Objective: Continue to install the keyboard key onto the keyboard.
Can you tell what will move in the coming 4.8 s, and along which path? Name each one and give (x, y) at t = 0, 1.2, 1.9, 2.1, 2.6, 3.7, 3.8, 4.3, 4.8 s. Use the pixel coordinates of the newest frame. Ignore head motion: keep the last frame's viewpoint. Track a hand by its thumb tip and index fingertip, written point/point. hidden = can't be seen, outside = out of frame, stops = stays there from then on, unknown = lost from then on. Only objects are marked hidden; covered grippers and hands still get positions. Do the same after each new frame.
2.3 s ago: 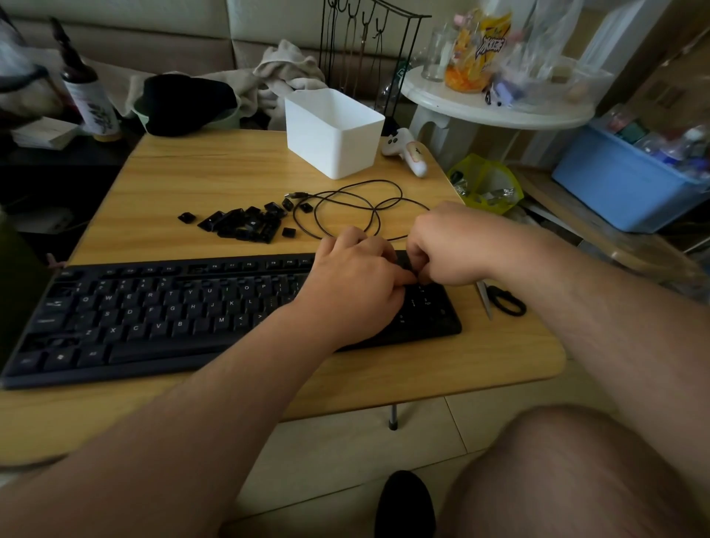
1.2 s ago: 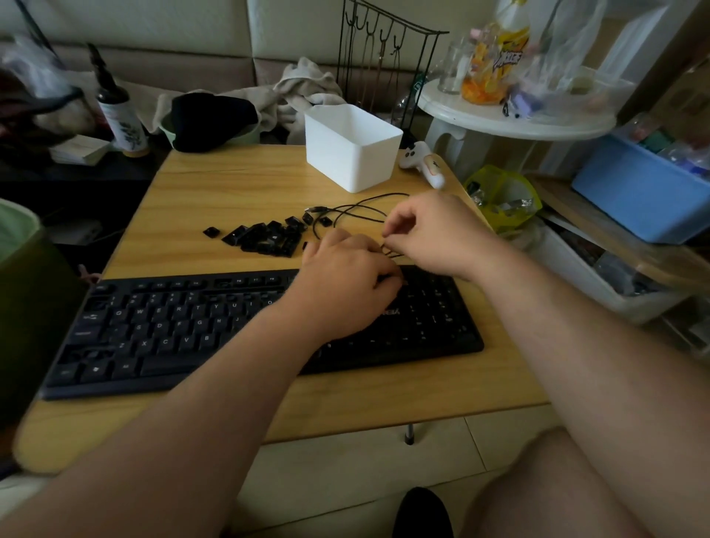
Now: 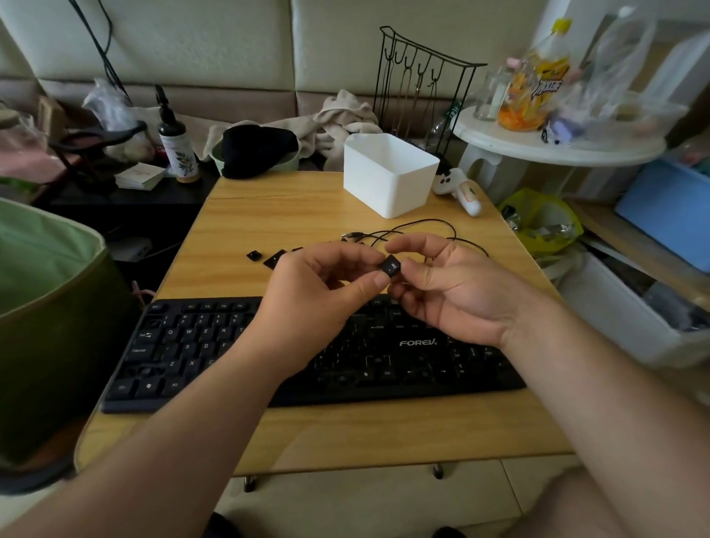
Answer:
small square black keycap: (390, 266) (436, 283) (517, 359) (506, 369) (498, 368) hidden hidden hidden hidden
long black Enter keycap: hidden hidden hidden hidden hidden (327, 270) (327, 270) (335, 285) (335, 255)
left hand: (383, 284)/(380, 264) (414, 279)/(432, 282) (462, 349)/(472, 343) (471, 360)/(475, 347) (482, 366)/(502, 359) (311, 268)/(324, 263) (293, 263)/(305, 259) (280, 260)/(291, 253) (314, 267)/(324, 227)
right hand: (397, 270)/(388, 249) (430, 300)/(436, 274) (512, 370)/(510, 350) (499, 382)/(496, 358) (494, 375)/(494, 368) (362, 262)/(343, 259) (353, 265)/(322, 261) (339, 278)/(335, 278) (344, 257)/(332, 244)

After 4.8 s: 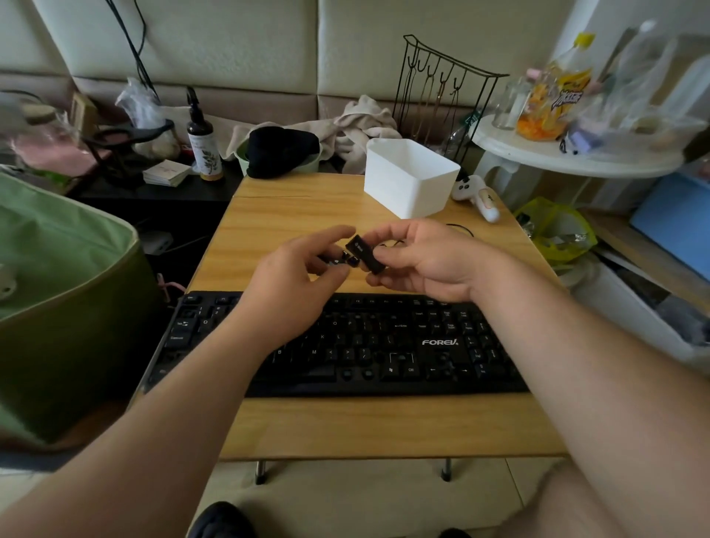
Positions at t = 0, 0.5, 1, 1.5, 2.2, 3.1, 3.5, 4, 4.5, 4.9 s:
long black Enter keycap: (365, 254) (381, 273) (386, 326) (415, 329) (391, 339) (393, 355) (393, 355) (387, 352) (377, 352) (375, 351)
left hand: (345, 265)/(356, 227) (364, 280)/(377, 256) (384, 330)/(385, 313) (387, 322)/(388, 343) (363, 327)/(381, 322) (384, 344)/(382, 343) (386, 348)/(386, 348) (373, 345)/(382, 337) (371, 345)/(372, 338) (369, 345)/(375, 337)
right hand: (372, 257)/(360, 244) (387, 267)/(375, 266) (405, 328)/(395, 317) (442, 323)/(427, 327) (410, 350)/(402, 343) (417, 355)/(398, 353) (430, 347)/(398, 356) (422, 349)/(396, 347) (387, 349)/(379, 350) (395, 355)/(378, 362)

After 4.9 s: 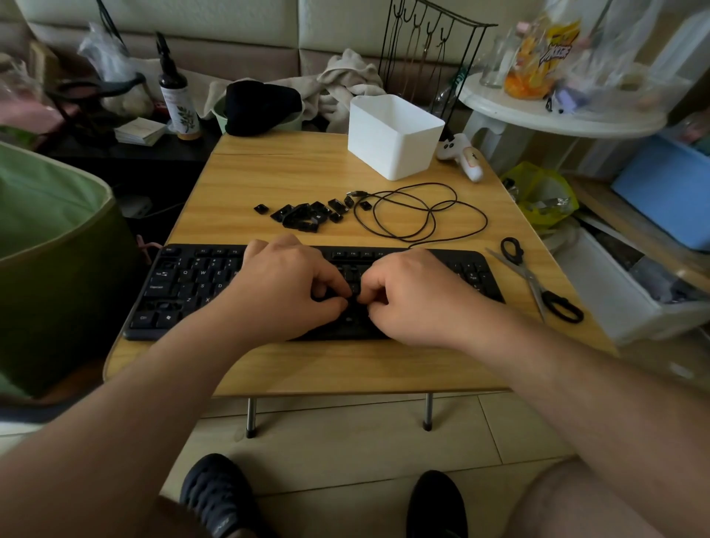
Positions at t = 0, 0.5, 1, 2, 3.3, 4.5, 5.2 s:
black Windows-logo keycap: hidden hidden hidden (331, 228) (342, 224) (347, 253) (362, 311)
left hand: (349, 292)/(355, 285) (360, 289)/(367, 284) (368, 285)/(355, 287) (289, 212)/(301, 203) (331, 233)/(341, 233) (338, 258)/(347, 249) (311, 291)/(316, 279)
right hand: (374, 301)/(358, 308) (405, 273)/(381, 276) (375, 294)/(385, 290) (333, 232)/(323, 219) (345, 235)/(329, 209) (351, 266)/(350, 248) (358, 320)/(357, 310)

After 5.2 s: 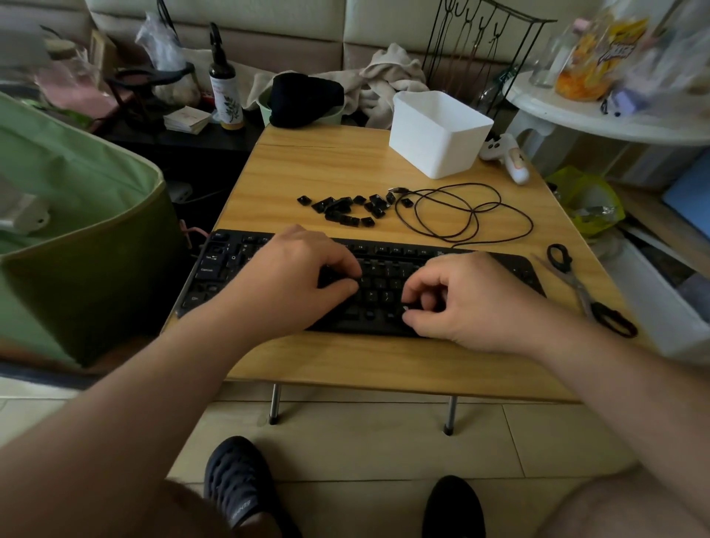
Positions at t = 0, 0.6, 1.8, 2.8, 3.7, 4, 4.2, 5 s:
black Windows-logo keycap: (407, 308) (394, 311) (396, 314) (400, 295) (399, 261) (393, 272) (393, 283) (390, 306)
left hand: (357, 284)/(362, 273) (390, 307)/(392, 305) (364, 293)/(369, 286) (401, 312)/(388, 297) (391, 267)/(406, 260) (379, 273)/(404, 268) (381, 280)/(400, 266) (392, 298)/(385, 296)
right hand: (403, 317)/(402, 307) (391, 318)/(392, 311) (393, 323)/(387, 304) (399, 295)/(398, 287) (403, 274)/(391, 249) (397, 281)/(396, 261) (397, 293)/(393, 273) (391, 311)/(392, 312)

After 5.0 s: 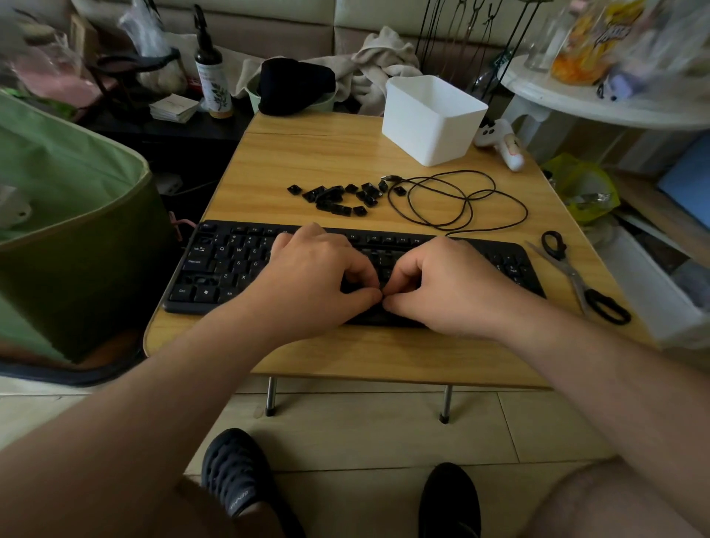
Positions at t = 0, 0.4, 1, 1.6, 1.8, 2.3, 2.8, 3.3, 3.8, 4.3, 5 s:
left hand: (383, 287)/(376, 285) (385, 286)/(371, 281) (365, 273)/(365, 266) (375, 281)/(387, 278) (375, 281)/(385, 276) (379, 295)/(383, 276) (369, 286)/(383, 271) (386, 295)/(386, 283) (384, 289)/(383, 284) (386, 289)/(382, 285) (364, 272)/(377, 266)
right hand: (383, 301)/(384, 302) (382, 296)/(377, 302) (374, 314)/(369, 288) (382, 294)/(381, 294) (383, 291)/(377, 296) (372, 296)/(376, 296) (373, 295)/(376, 293) (384, 297)/(384, 299) (385, 296)/(387, 294) (383, 292)/(384, 297) (390, 279)/(382, 276)

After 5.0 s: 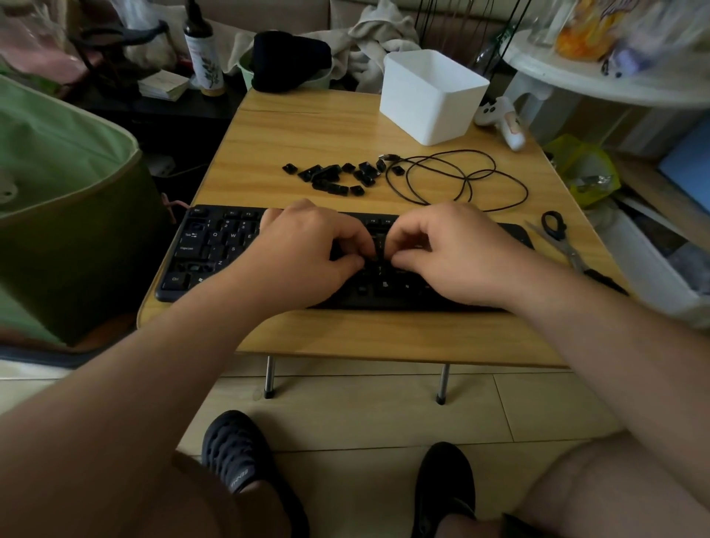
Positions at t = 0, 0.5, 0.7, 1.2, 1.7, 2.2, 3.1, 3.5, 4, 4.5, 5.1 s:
black Windows-logo keycap: (384, 284) (376, 284) (375, 283) (381, 283) (407, 230) (397, 240) (404, 242) (399, 275) (389, 281) stops
left hand: (361, 251)/(374, 246) (362, 256)/(377, 252) (358, 257)/(374, 253) (357, 264)/(372, 261) (378, 254)/(381, 229) (390, 249)/(388, 241) (393, 242)/(393, 240) (286, 231)/(304, 210) (290, 236)/(297, 211) (283, 238)/(279, 209) (283, 239)/(279, 208)
right hand: (388, 258)/(380, 255) (383, 291)/(367, 277) (378, 285)/(368, 280) (382, 291)/(371, 279) (405, 219)/(401, 212) (409, 248)/(397, 231) (412, 253)/(400, 238) (401, 283)/(394, 272) (387, 288)/(384, 275) (385, 280)/(385, 278) (386, 285)/(386, 273)

